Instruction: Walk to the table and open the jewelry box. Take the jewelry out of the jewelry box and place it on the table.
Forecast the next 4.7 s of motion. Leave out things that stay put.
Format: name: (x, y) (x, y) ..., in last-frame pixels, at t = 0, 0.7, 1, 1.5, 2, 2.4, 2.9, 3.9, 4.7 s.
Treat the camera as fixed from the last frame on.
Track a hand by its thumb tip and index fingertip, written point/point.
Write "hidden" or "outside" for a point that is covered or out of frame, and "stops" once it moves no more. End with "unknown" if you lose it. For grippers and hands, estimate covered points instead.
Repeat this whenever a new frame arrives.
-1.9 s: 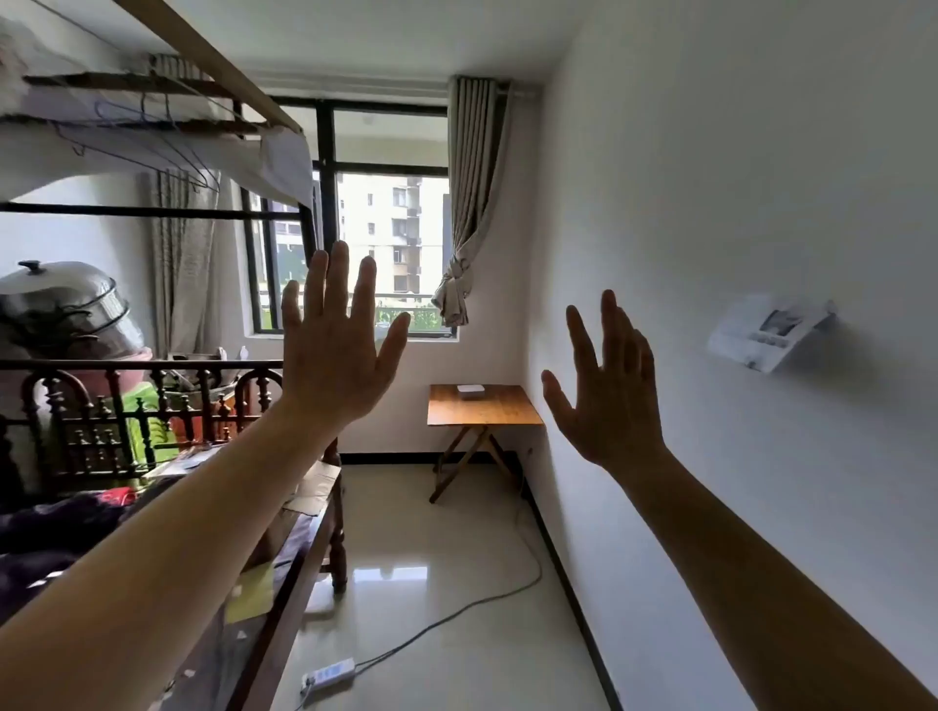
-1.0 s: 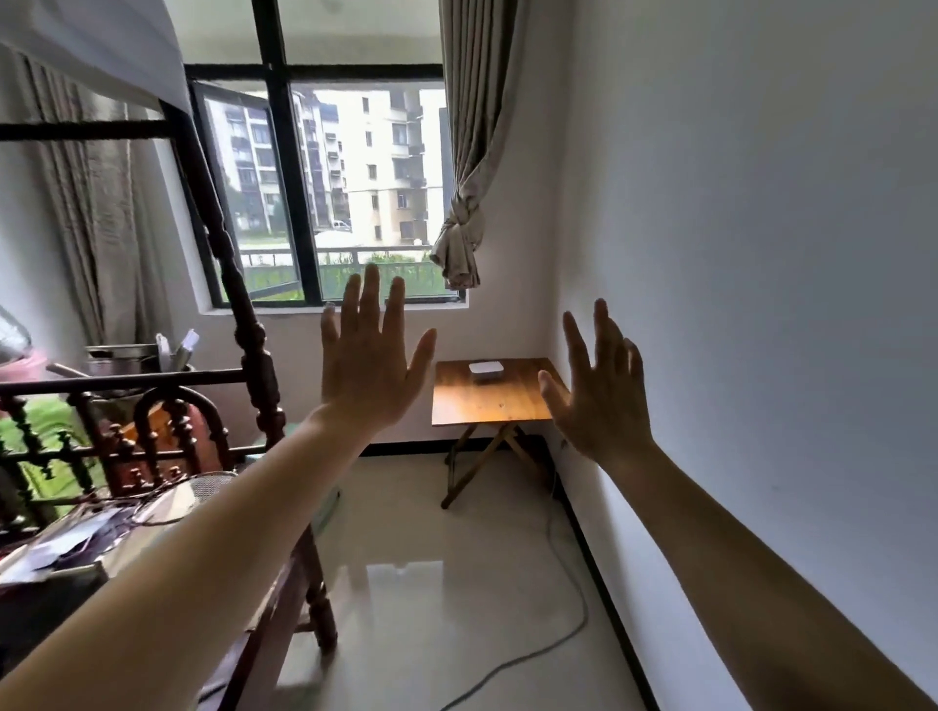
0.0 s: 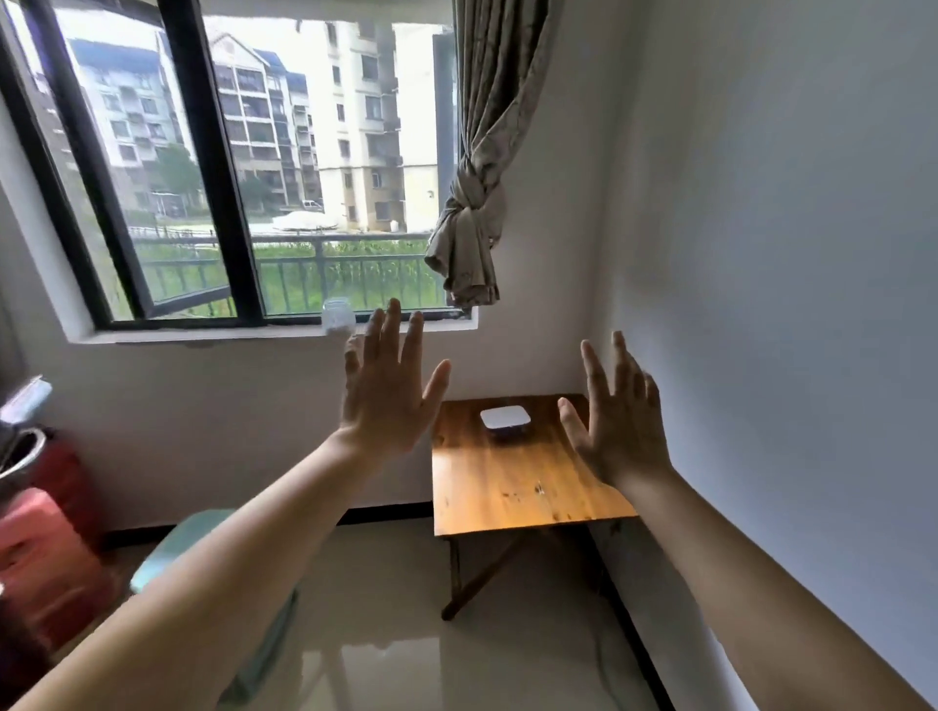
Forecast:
left hand: (445, 359)/(412, 308) (471, 301)/(459, 283) (480, 315)/(473, 303) (495, 375)/(486, 371) (505, 416)/(495, 411) (504, 449)/(504, 427) (498, 402)/(499, 405) (480, 413)/(480, 416) (484, 417)/(483, 414)
right hand: (563, 400)/(590, 340) (534, 318)/(548, 292) (528, 327)/(543, 311) (532, 380)/(544, 371) (523, 422)/(531, 417) (529, 438)/(537, 431) (529, 435)/(538, 430) (518, 427)/(530, 424) (500, 435)/(501, 431)

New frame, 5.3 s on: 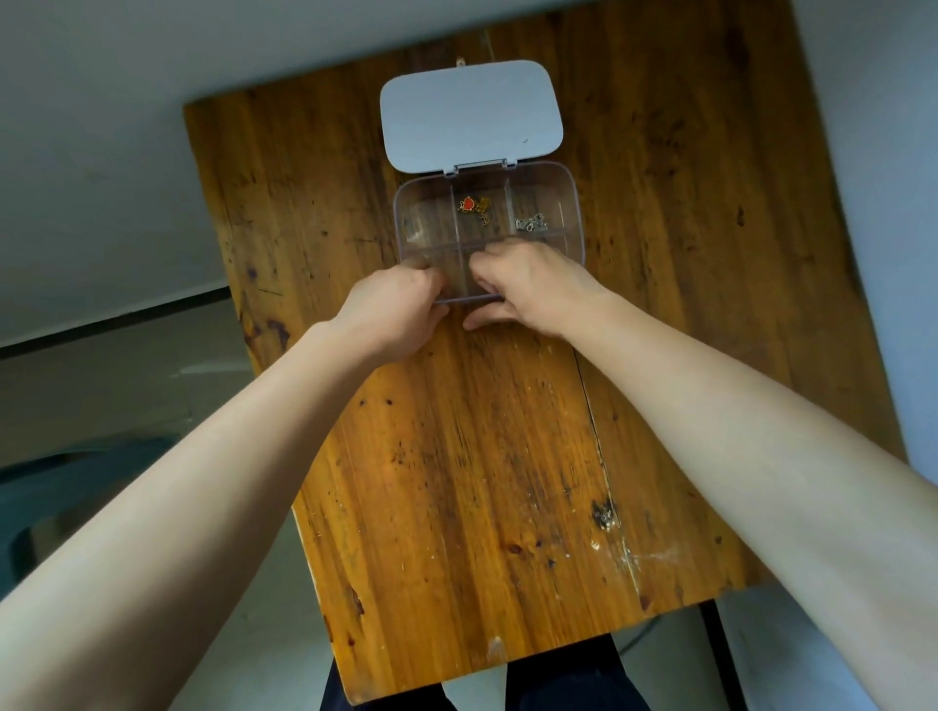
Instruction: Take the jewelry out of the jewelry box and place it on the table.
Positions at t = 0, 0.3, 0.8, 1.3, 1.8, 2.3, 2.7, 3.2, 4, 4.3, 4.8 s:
silver chain with round pendant: (503, 342) (512, 369) (527, 418) (517, 402) stops
silver chain with round pendant: (552, 272) (552, 272) (552, 272) (552, 272) (552, 272) (550, 277) (549, 280) (547, 287) (515, 388) stops
left hand: (442, 298)/(437, 285) (446, 299)/(432, 281) (445, 290)/(436, 299) (453, 325)/(461, 329) (459, 334)/(455, 309) (439, 332)/(450, 316) (434, 335)/(448, 317) (436, 332)/(449, 312) (437, 331)/(450, 313) (436, 332)/(451, 313) (467, 237)/(456, 220)
right hand: (467, 326)/(498, 291) (479, 307)/(518, 288) (487, 377)/(523, 387) (528, 390)/(523, 358) (548, 300)/(539, 242) (555, 292)/(555, 281) (541, 298)/(545, 283) (558, 300)/(553, 293) (548, 245)/(536, 232) (551, 232)/(542, 229) (544, 215)/(531, 216)

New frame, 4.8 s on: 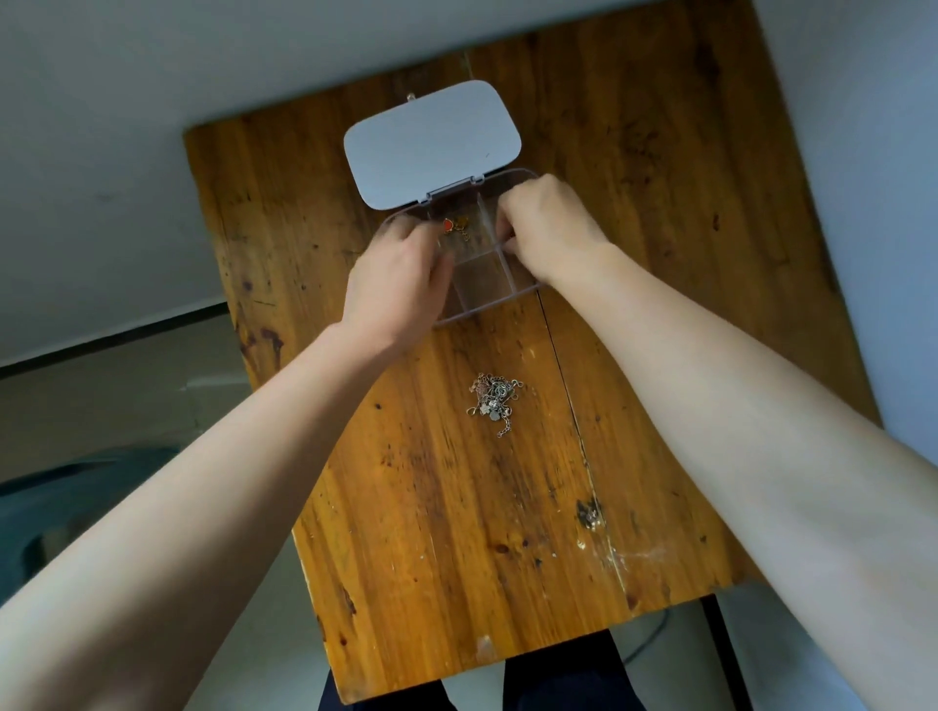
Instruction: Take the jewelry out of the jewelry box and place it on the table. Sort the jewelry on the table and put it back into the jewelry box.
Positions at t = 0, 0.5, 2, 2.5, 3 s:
silver chain with round pendant: (495, 406) (495, 406) (495, 406) (501, 403) (471, 419)
small silver link chain: (511, 235) (511, 235) (511, 235) (533, 430) (569, 381)
left hand: (446, 247)/(437, 231) (454, 251)/(457, 237) (482, 448)/(468, 406) (501, 424)/(492, 422) (422, 406)/(428, 408)
right hand: (523, 225)/(510, 225) (536, 256)/(536, 257) (524, 435)/(534, 381) (539, 437)/(541, 436) (574, 395)/(570, 397)

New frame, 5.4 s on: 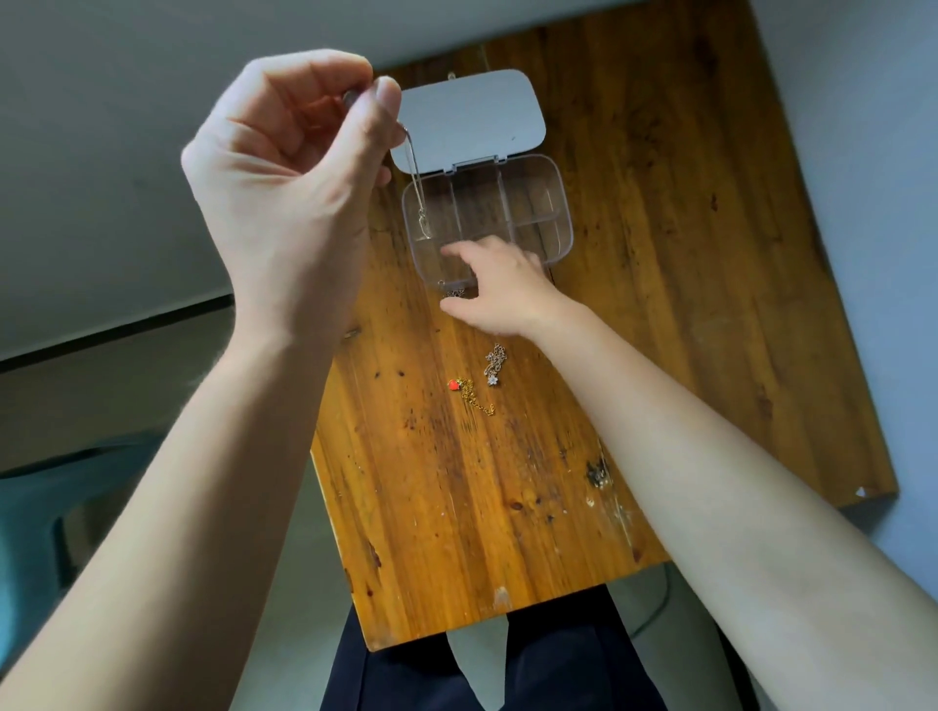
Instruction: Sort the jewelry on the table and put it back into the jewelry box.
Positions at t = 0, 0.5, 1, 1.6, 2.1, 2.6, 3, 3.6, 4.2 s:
silver chain with flower pendant: (494, 367) (494, 367) (494, 367) (494, 367) (494, 367) (494, 367) (494, 367) (498, 366) (510, 281)
silver chain with round pendant: hidden (429, 189) (435, 211) (437, 222) stops
silver chain with round pendant: (456, 289) (454, 290) (460, 291) (504, 184) (495, 198) (478, 214) (491, 222) stops
right hand: (448, 301)/(445, 253) (446, 297)/(452, 276) (484, 266)/(477, 261) (574, 98)/(565, 91) (526, 116)/(523, 107) (492, 203)/(478, 192) (515, 314)/(503, 305) (504, 372)/(507, 372) (511, 282)/(509, 276)

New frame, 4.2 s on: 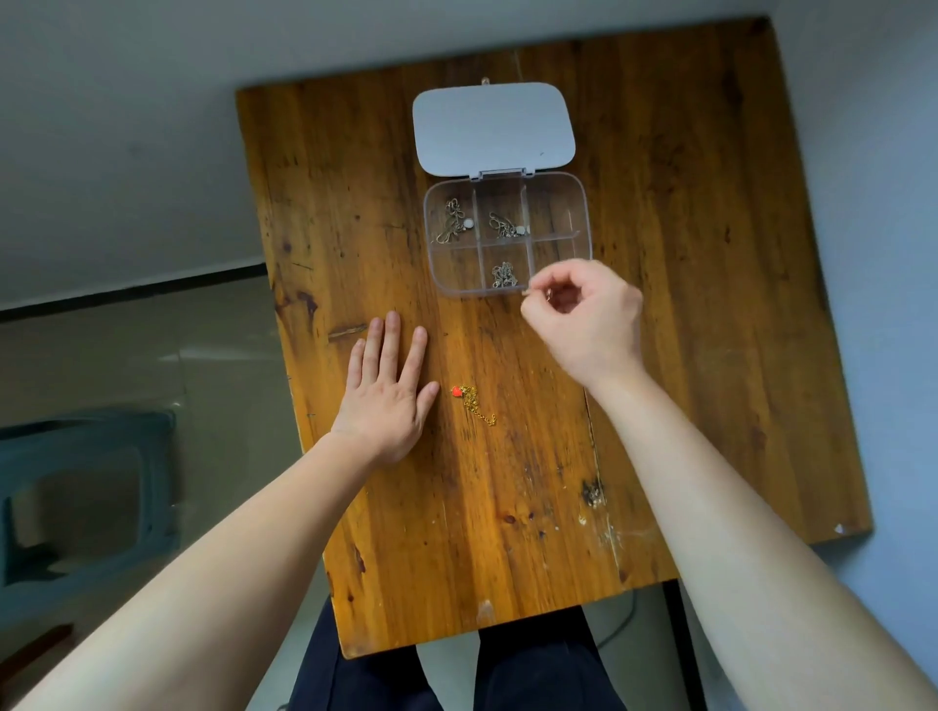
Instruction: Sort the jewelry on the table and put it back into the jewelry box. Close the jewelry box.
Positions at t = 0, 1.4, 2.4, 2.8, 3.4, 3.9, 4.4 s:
clear jewelry box with white lid: (507, 229) (507, 229) (507, 229) (507, 229) (507, 238) (508, 260) (507, 260)
gold chain with red pendant: (467, 397) (501, 393) (678, 388) (746, 386) stops
silver chain with flower pendant: (531, 293) (462, 284) (462, 284) (462, 284) (462, 284) (462, 284) hidden
left hand: (434, 378)/(413, 324) (434, 379)/(414, 326) (635, 372)/(639, 355) (505, 184)/(486, 133) (430, 133)/(404, 110) (428, 206)/(434, 197) (429, 302)/(437, 262)
right hand: (532, 295)/(530, 288) (526, 383)/(525, 379) (742, 365)/(761, 350) (627, 247)/(634, 232) (586, 267)/(589, 242) (579, 290)/(582, 267) (603, 287)/(605, 271)

